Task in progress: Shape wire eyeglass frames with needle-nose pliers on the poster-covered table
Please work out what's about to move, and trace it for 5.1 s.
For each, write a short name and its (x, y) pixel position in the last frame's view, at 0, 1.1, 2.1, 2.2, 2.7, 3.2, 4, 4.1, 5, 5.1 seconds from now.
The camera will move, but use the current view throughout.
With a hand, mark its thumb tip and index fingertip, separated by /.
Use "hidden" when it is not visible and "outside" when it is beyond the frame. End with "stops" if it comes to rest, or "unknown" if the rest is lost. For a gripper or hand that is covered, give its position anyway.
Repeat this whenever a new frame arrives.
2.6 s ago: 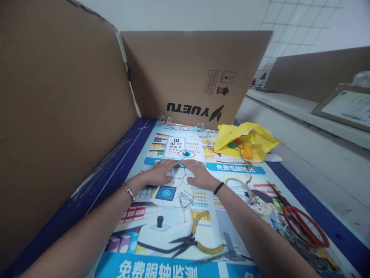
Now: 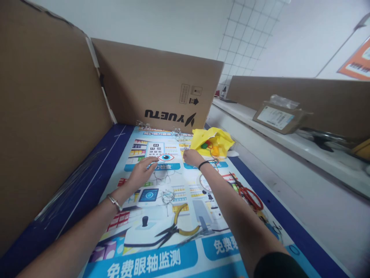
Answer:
red-handled scissors: (247, 194) (247, 194) (247, 194) (247, 194) (242, 192) (252, 188) (281, 225) (279, 229) (273, 234) (272, 234)
thin silver wire strand: (170, 158) (173, 163) (245, 174) (234, 178) (233, 184) (237, 187) (243, 198) (244, 197) (252, 211) (252, 211)
left hand: (157, 163)/(159, 161) (157, 154)/(162, 158) (226, 175)/(227, 181) (224, 175)/(225, 181) (226, 181)/(227, 186) (229, 184)/(229, 188) (239, 195)/(239, 198) (240, 194)/(240, 197) (250, 208)/(251, 213) (250, 209)/(250, 214)

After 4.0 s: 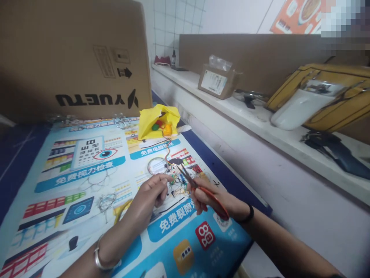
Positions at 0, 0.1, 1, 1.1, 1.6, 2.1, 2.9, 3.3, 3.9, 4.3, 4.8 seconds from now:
red-handled scissors: (203, 193) (201, 198) (199, 202) (199, 202) (199, 201) (201, 202) (202, 202) (201, 202) (198, 203) (197, 203) (192, 208)
thin silver wire strand: (175, 178) (176, 178) (183, 188) (183, 189) (182, 192) (185, 193) (185, 193) (184, 193) (181, 189) (180, 191) (180, 193)
left hand: (169, 178)/(173, 180) (168, 178)/(173, 179) (179, 188)/(183, 190) (179, 188)/(182, 191) (177, 188)/(181, 190) (175, 187)/(178, 196) (176, 189)/(180, 197) (177, 189)/(181, 194) (175, 190)/(181, 192) (174, 191)/(181, 196) (175, 193)/(180, 196)
right hand: (197, 190)/(190, 192) (194, 196)/(188, 197) (193, 192)/(191, 202) (191, 193)/(193, 204) (187, 196)/(188, 197) (189, 199)/(190, 196) (190, 197)/(191, 200) (190, 199)/(190, 201) (188, 192)/(191, 203) (187, 198)/(190, 203) (182, 202)/(192, 210)

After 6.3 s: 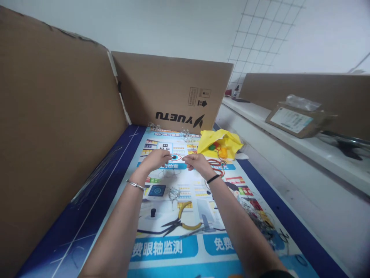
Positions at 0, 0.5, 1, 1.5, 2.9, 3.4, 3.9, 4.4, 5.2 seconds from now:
teal cardboard box with white interior: hidden hidden hidden hidden (273, 207) (273, 207) (273, 207) (273, 207) outside
thin silver wire strand: (177, 158) (171, 161) (173, 162) (170, 169) (170, 169) (169, 168) (168, 162) (194, 177) (194, 189)
left hand: (172, 158)/(171, 163) (162, 162)/(162, 164) (167, 161)/(169, 162) (162, 173)/(166, 174) (164, 176)/(165, 179) (163, 171)/(168, 170) (165, 166)/(164, 167) (178, 180)/(177, 180) (183, 193)/(182, 190)
right hand: (182, 159)/(182, 161) (178, 163)/(179, 163) (178, 166)/(176, 164) (178, 173)/(175, 171) (176, 174)/(172, 177) (175, 170)/(172, 170) (170, 162)/(168, 162) (216, 186)/(217, 188) (288, 241)/(280, 223)

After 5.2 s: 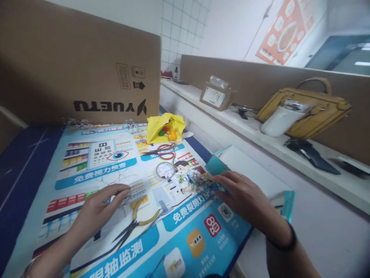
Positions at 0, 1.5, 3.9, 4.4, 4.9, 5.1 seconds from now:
teal cardboard box with white interior: (249, 179) (236, 161) hidden (223, 147) (215, 149) (215, 148)
thin silver wire strand: (142, 184) (145, 184) stops
left hand: (128, 195)/(129, 191) (139, 188)/(137, 187) (142, 188)/(138, 187) (141, 188)/(139, 188) (147, 186)/(141, 187) (143, 187)/(138, 188)
right hand: (217, 191)/(212, 180) (247, 201)/(237, 197) unknown

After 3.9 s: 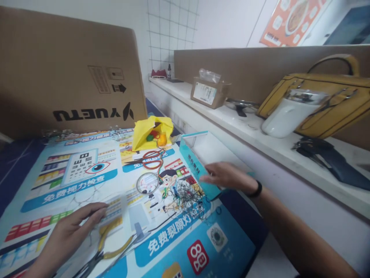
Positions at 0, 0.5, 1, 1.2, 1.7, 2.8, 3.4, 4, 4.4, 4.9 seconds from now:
teal cardboard box with white interior: hidden (207, 156) (199, 157) stops
thin silver wire strand: (117, 202) (119, 201) (119, 201) (117, 203) (119, 199) (123, 187) (114, 199) (131, 180) (137, 174) (140, 176)
left hand: (105, 214)/(106, 209) (107, 211)/(109, 209) (110, 211)/(109, 210) (107, 212)/(107, 210) (104, 212)/(108, 209) (101, 193)/(104, 196) (96, 197)/(100, 199) (125, 177)/(129, 180) (134, 173)/(140, 177) (138, 177)/(137, 182)

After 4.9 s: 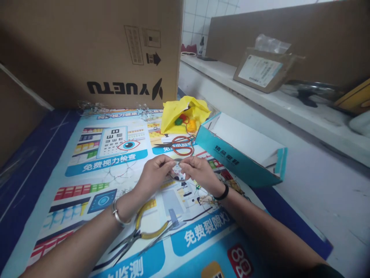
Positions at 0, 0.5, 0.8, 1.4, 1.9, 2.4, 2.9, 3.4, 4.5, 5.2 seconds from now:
thin silver wire strand: (177, 162) (178, 162) (177, 160) (177, 161) (177, 161) (177, 161) (177, 165) (180, 168) (182, 169) (183, 169)
left hand: (176, 163)/(175, 168) (177, 164)/(177, 167) (166, 163)/(170, 162) (164, 164)/(168, 163) (164, 165)/(168, 164) (164, 165)/(168, 165) (162, 169)/(170, 169) (168, 174)/(178, 173) (170, 176)/(178, 177) (172, 178)/(183, 175)
right hand: (180, 165)/(181, 168) (183, 165)/(184, 168) (189, 166)/(190, 171) stops

